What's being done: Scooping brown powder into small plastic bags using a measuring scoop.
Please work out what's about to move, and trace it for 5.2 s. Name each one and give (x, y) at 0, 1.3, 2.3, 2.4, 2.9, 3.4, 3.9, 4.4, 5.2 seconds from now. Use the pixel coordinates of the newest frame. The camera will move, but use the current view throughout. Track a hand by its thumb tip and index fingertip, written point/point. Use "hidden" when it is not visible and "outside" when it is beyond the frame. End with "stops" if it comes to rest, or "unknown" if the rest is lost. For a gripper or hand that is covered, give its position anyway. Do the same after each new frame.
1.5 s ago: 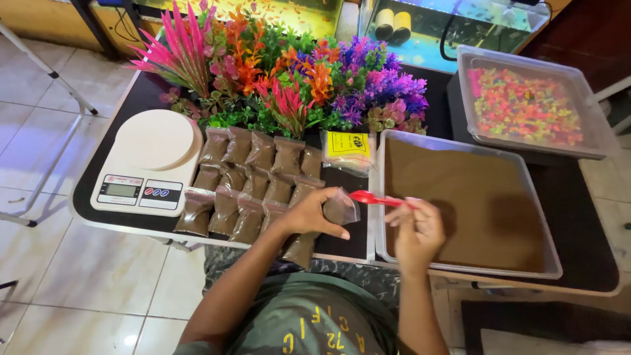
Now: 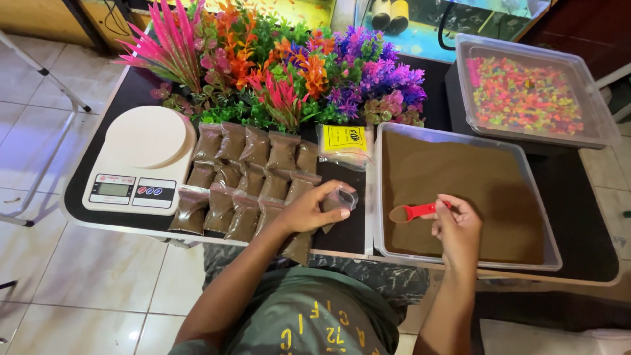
red measuring scoop: (414, 211) (367, 198) (366, 196) (366, 196) (367, 196) (367, 194) (414, 195) (403, 206) (410, 201)
left hand: (347, 216)/(351, 192) (349, 228)/(355, 192) (345, 223)/(356, 188) (345, 223)/(355, 188) (347, 219)/(354, 185) (343, 214)/(348, 185) (341, 206)/(349, 179) (344, 213)/(345, 177) (342, 204)/(350, 186)
right hand: (438, 203)/(440, 195) (389, 192)/(392, 184) (390, 192)/(390, 183) (391, 192)/(390, 183) (393, 194)/(391, 186) (395, 197)/(391, 192) (441, 197)/(439, 187) (422, 199)/(416, 189) (436, 198)/(435, 190)

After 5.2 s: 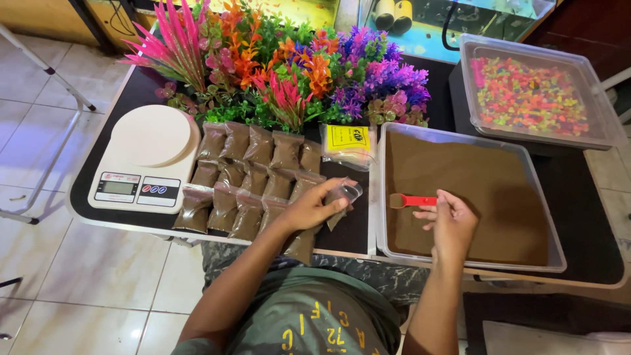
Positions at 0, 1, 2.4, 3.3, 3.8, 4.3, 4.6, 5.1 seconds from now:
red measuring scoop: (414, 201) (415, 197) (376, 196) (374, 197) stops
left hand: (346, 203)/(355, 185) (348, 207)/(355, 184) (352, 215)/(357, 184) stops
right hand: (441, 198)/(440, 190) (446, 197)/(447, 189) (407, 195)/(405, 186) (404, 196)/(403, 186) stops

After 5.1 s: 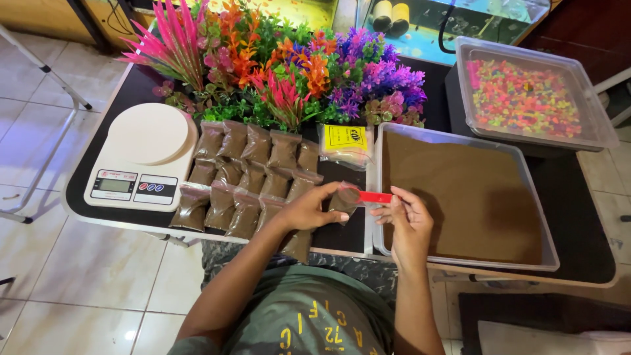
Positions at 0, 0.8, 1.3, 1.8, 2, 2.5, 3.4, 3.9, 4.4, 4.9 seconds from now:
red measuring scoop: (367, 196) (366, 199) (367, 200) (365, 201) (364, 199) (412, 186) (409, 205) (412, 201) (416, 197) (379, 193)
left hand: (347, 217)/(355, 192) (348, 215)/(357, 190) (344, 208)/(352, 178) (345, 207)/(353, 182) (347, 221)/(354, 180) (346, 216)/(353, 186) (343, 207)/(349, 178) (342, 212)/(349, 183) (346, 212)/(355, 180) (346, 213)/(354, 181)
right hand: (397, 198)/(394, 187) (396, 198)/(393, 190) (398, 200)/(393, 192) (396, 203)/(388, 197) (390, 206)/(382, 202) (446, 197)/(443, 190) (430, 202)/(428, 196) (442, 200)/(440, 195) (446, 200)/(443, 194) (409, 193)/(406, 187)

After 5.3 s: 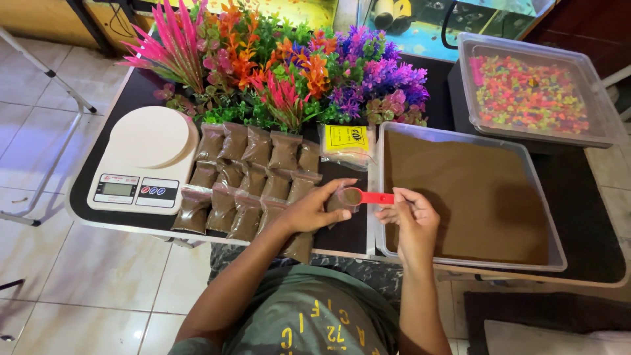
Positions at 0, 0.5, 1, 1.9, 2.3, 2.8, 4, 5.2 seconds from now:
left hand: (348, 216)/(356, 183) (342, 220)/(356, 183) (348, 224)/(359, 196) (351, 226)/(357, 202) (351, 222)/(359, 199) (349, 221)/(357, 198) (347, 213)/(355, 188) (346, 204)/(354, 179)

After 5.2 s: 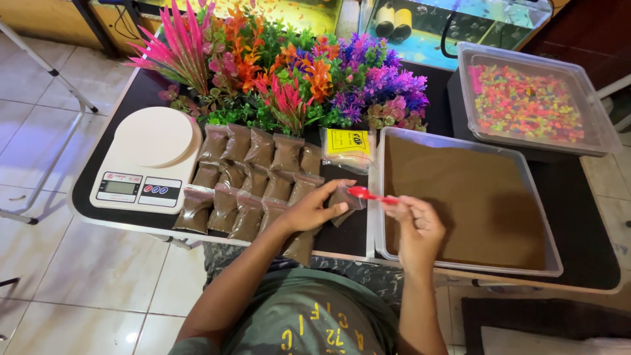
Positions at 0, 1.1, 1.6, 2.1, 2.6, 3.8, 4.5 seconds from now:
red measuring scoop: (374, 196) (410, 207) (418, 202) (424, 197) (428, 196) (369, 197) (366, 200)
left hand: (347, 207)/(355, 182) (348, 215)/(351, 186) (348, 212)/(352, 185) (348, 213)/(353, 188) (348, 212)/(354, 189) (349, 217)/(354, 187) (349, 220)/(355, 184)
right hand: (401, 204)/(401, 198) (430, 205)/(428, 197) (444, 202)/(446, 196) (452, 202)/(455, 195) (457, 201)/(459, 196) (397, 203)/(399, 195) (393, 206)/(395, 197)

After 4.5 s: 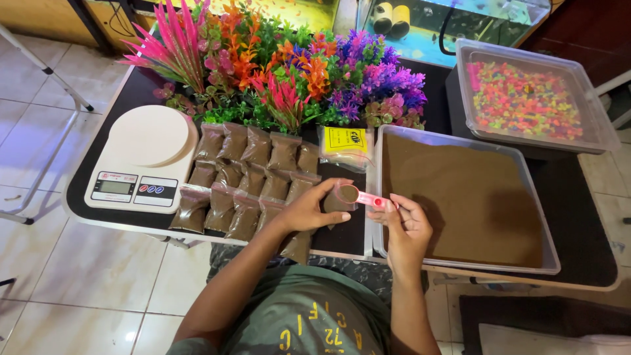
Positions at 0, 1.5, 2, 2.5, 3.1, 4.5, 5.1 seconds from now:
red measuring scoop: (364, 198) (366, 199) (362, 197) (388, 195) (405, 207) (415, 193) (370, 194)
right hand: (391, 204)/(393, 195) (395, 205)/(395, 196) (393, 206)/(391, 200) (419, 208)/(420, 199) (423, 210)/(421, 199) (446, 204)/(446, 195) (399, 200)/(399, 189)

